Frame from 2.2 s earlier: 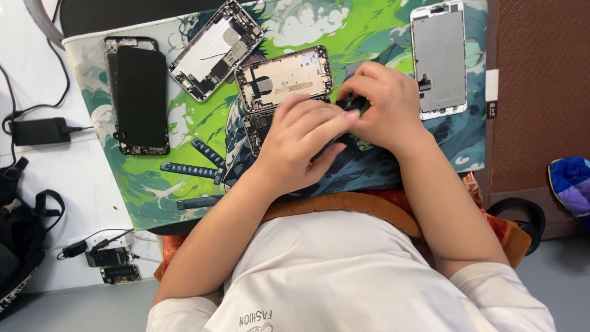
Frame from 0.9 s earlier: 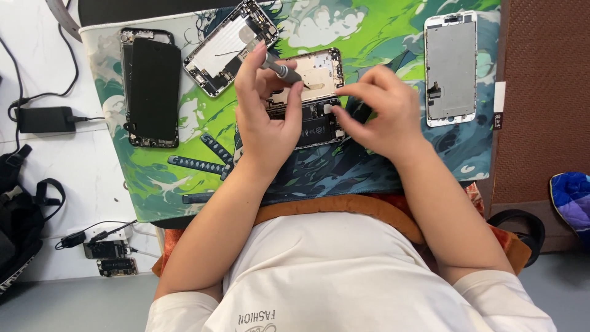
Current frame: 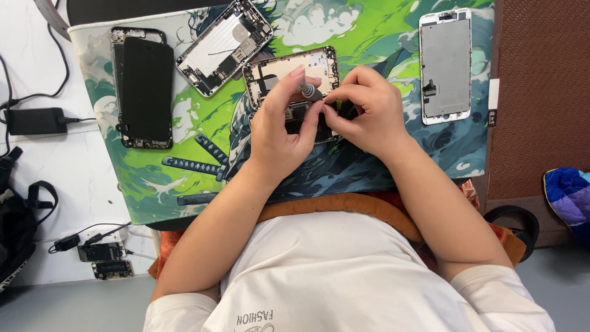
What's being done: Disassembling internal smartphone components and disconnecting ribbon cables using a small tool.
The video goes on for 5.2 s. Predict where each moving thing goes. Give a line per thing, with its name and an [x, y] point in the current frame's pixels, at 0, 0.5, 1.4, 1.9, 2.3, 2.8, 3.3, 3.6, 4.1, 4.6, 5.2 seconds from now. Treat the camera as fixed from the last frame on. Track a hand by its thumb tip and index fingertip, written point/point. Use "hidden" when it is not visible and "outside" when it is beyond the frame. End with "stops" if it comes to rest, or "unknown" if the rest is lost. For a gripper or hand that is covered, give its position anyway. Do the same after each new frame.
small grey precision screwdriver: [310, 91] [303, 88] [279, 92] [282, 93] [283, 94] [285, 96] hidden hidden hidden [267, 76] [283, 74]
left hand: [318, 100]/[297, 66] [314, 101]/[285, 65] [287, 99]/[268, 69] [288, 101]/[280, 71] [287, 101]/[281, 71] [295, 102]/[289, 78] [306, 108]/[297, 113] [304, 103]/[293, 113] [303, 100]/[296, 108] [275, 82]/[252, 53] [289, 84]/[274, 57]
right hand: [323, 103]/[326, 101] [324, 111]/[326, 97] [337, 107]/[345, 104] [336, 108]/[344, 108] [336, 109]/[344, 108] [337, 109]/[344, 108] [339, 110]/[344, 105] [339, 109]/[344, 105] [340, 107]/[346, 105] [338, 107]/[344, 106] [340, 104]/[342, 100]

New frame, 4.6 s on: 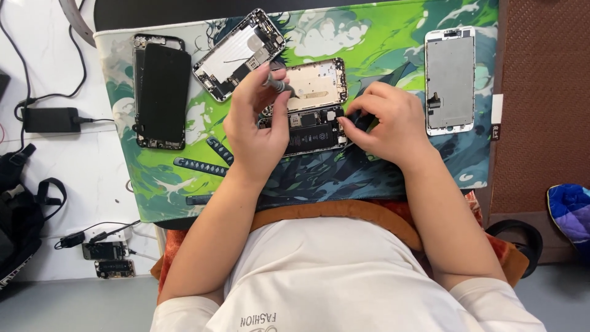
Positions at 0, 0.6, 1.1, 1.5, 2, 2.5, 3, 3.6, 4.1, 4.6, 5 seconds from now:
small grey precision screwdriver: [278, 85] [294, 84] [297, 89] [302, 92] [330, 113] [339, 111] [343, 113] hidden hidden hidden hidden
left hand: [286, 90]/[266, 63] [299, 93]/[287, 67] [307, 100]/[278, 69] [310, 103]/[284, 72] [332, 120]/[324, 99] [341, 118]/[338, 97] [343, 120]/[347, 100] [353, 121]/[370, 101] [360, 120]/[366, 103] [360, 115]/[367, 106] [366, 111]/[360, 111]
right hand: [344, 116]/[350, 116] [347, 114]/[348, 110] [328, 113]/[331, 106] [329, 114]/[331, 109] [350, 110]/[354, 103] [347, 111]/[353, 105] [350, 110]/[354, 104] stops

